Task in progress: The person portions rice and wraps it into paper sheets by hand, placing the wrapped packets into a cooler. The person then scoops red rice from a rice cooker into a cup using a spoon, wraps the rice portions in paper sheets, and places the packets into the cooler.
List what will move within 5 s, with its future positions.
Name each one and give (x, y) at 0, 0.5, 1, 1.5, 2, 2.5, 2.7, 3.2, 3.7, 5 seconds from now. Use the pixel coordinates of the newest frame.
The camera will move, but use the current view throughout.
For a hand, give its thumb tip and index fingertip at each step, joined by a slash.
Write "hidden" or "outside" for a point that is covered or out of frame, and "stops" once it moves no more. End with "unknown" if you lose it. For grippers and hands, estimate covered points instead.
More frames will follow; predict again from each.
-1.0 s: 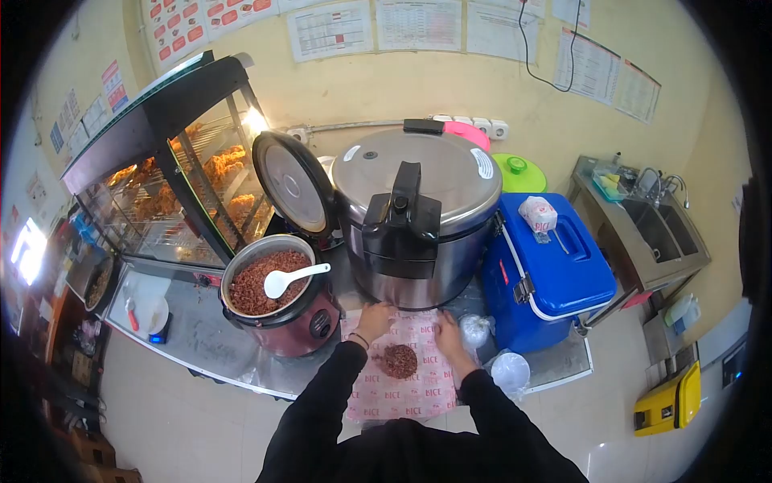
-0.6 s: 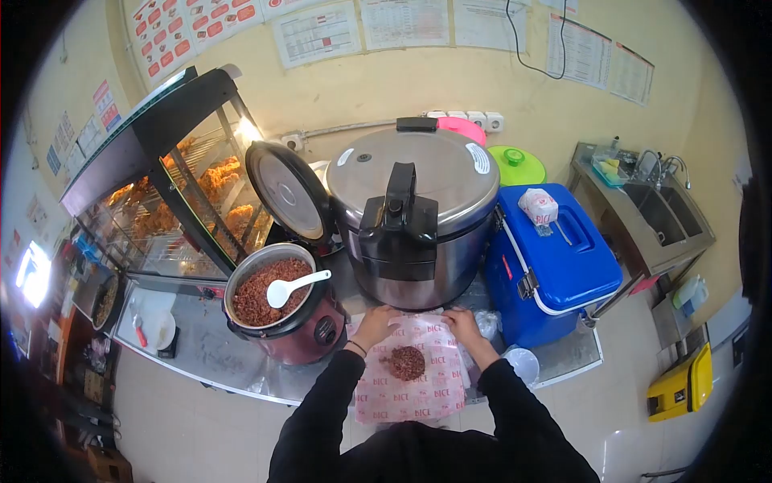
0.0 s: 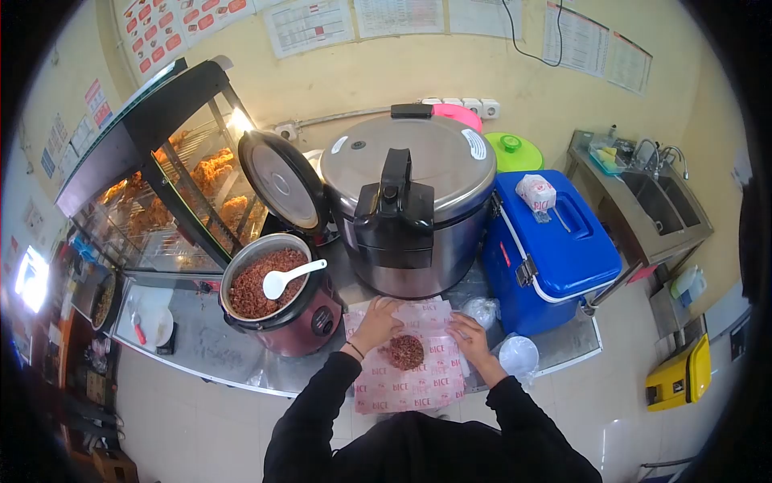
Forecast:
pink printed paper wrapper with red rice portion: (407, 360) (409, 366) (411, 372) (406, 363) (405, 357) (406, 351) (404, 351) (406, 348) (425, 335) (547, 207)
left hand: (400, 329)/(403, 323) (412, 377)/(408, 349) (403, 374)/(405, 353) (401, 348)/(399, 340) (389, 371)/(392, 349) (383, 350)/(383, 338) (383, 354)/(386, 341) (396, 364)/(389, 344) (406, 347)/(407, 322) (424, 377)/(414, 352)
right hand: (449, 333)/(450, 322) (449, 335)/(451, 334) (446, 372)/(445, 377) (419, 376)/(413, 357) (429, 364)/(421, 348) (426, 350)/(425, 335) (426, 351)/(423, 336) (415, 358)/(421, 339) (434, 311)/(419, 315) (545, 207)/(567, 189)

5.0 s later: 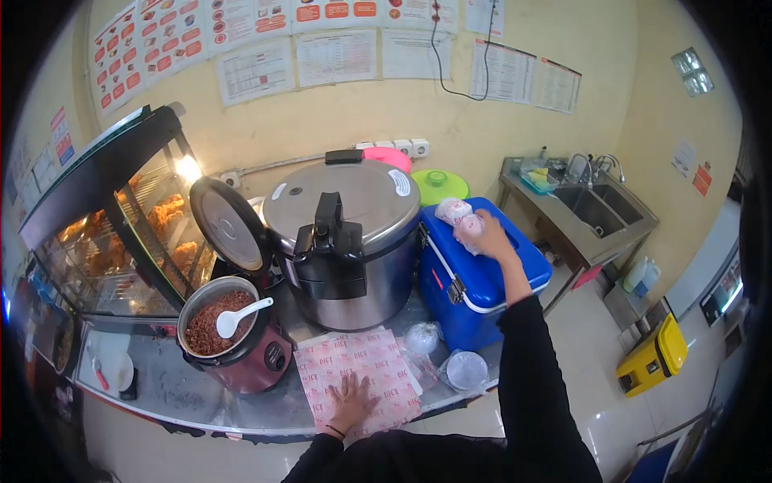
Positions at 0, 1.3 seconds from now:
pink printed paper wrapper with red rice portion: (469, 229) (473, 202)
right hand: (467, 230)/(488, 211) (475, 221)/(488, 184)

